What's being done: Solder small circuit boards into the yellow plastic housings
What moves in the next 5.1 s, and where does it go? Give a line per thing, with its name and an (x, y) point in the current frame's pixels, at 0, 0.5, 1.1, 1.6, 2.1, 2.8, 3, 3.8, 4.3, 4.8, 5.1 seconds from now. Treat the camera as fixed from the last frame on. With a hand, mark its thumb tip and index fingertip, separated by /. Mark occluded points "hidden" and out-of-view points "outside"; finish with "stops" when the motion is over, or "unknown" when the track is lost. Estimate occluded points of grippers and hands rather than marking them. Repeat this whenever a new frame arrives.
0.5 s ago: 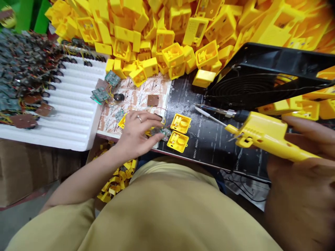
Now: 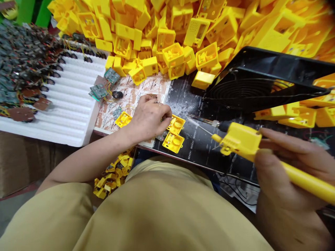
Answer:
yellow soldering gun: (230, 143) (208, 144) (225, 139) (231, 131) (239, 119) (168, 85) (173, 76) (237, 116) (233, 120) (230, 123) (228, 125)
yellow plastic housing: (150, 66) (150, 66) (150, 66) (150, 66) (174, 90) (164, 106) (168, 102) (167, 109) stops
left hand: (169, 118)/(167, 120) (168, 120)/(167, 120) (167, 120)/(167, 121) (155, 91)/(152, 85) (167, 91)/(175, 76) (143, 104)/(143, 96) (142, 97)/(147, 89) (167, 97)/(169, 95) (157, 102)/(154, 103) (157, 105)/(161, 106) (156, 104)/(156, 107)

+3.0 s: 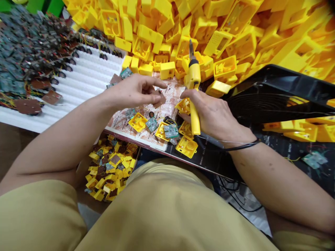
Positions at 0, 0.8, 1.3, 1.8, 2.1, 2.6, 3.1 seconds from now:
yellow soldering gun: (194, 82) (268, 127) (262, 130) (257, 133) (254, 135) (219, 139) (214, 139)
yellow plastic housing: (184, 107) (186, 114) stops
left hand: (160, 100)/(164, 92) (183, 102)/(184, 100) (172, 105)/(168, 106) (172, 108)/(174, 110) (172, 107)/(170, 110) (176, 111)/(173, 115) (177, 112)/(172, 114)
right hand: (182, 114)/(181, 99) (229, 145)/(230, 133) unknown

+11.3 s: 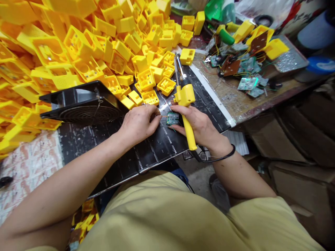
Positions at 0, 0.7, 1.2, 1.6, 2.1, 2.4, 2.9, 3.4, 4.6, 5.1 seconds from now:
left hand: (159, 117)/(157, 118) (164, 116)/(160, 119) (157, 118)/(157, 119) (157, 121)/(157, 122) (158, 123)/(157, 123) (158, 123)/(156, 124) (159, 123)/(158, 125) (170, 109)/(166, 112) (116, 170)/(126, 168) (58, 130)/(42, 111)

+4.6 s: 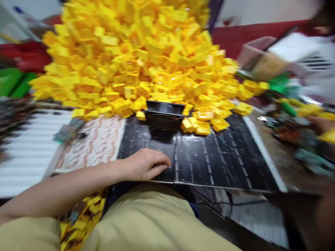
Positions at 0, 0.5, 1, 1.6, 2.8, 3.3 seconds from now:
yellow soldering gun: hidden hidden (153, 146) (113, 139) (116, 152) (131, 146)
yellow plastic housing: hidden (125, 108) (122, 146) (102, 158) (117, 161) (123, 160)
yellow plastic housing: hidden hidden (101, 125) (101, 125) (98, 161) (110, 162)
yellow plastic housing: hidden hidden (121, 124) (116, 151) hidden (127, 161)
left hand: (164, 166)/(168, 170) (126, 118)/(125, 102) (115, 153)/(118, 140) (98, 162)/(97, 144) (99, 169)/(103, 151) (75, 126)/(76, 123)

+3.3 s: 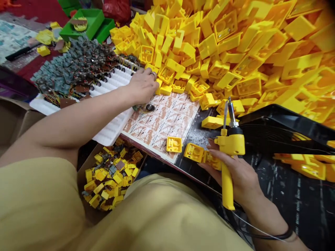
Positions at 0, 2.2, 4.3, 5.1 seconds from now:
yellow soldering gun: (229, 149) (238, 180) hidden (213, 179)
yellow plastic housing: (194, 153) (201, 155) stops
left hand: (151, 92)/(151, 90) (178, 143)/(177, 144) (173, 149)/(172, 150) (173, 150)/(171, 150)
right hand: (204, 162)/(209, 150) (244, 188)/(252, 169) unknown

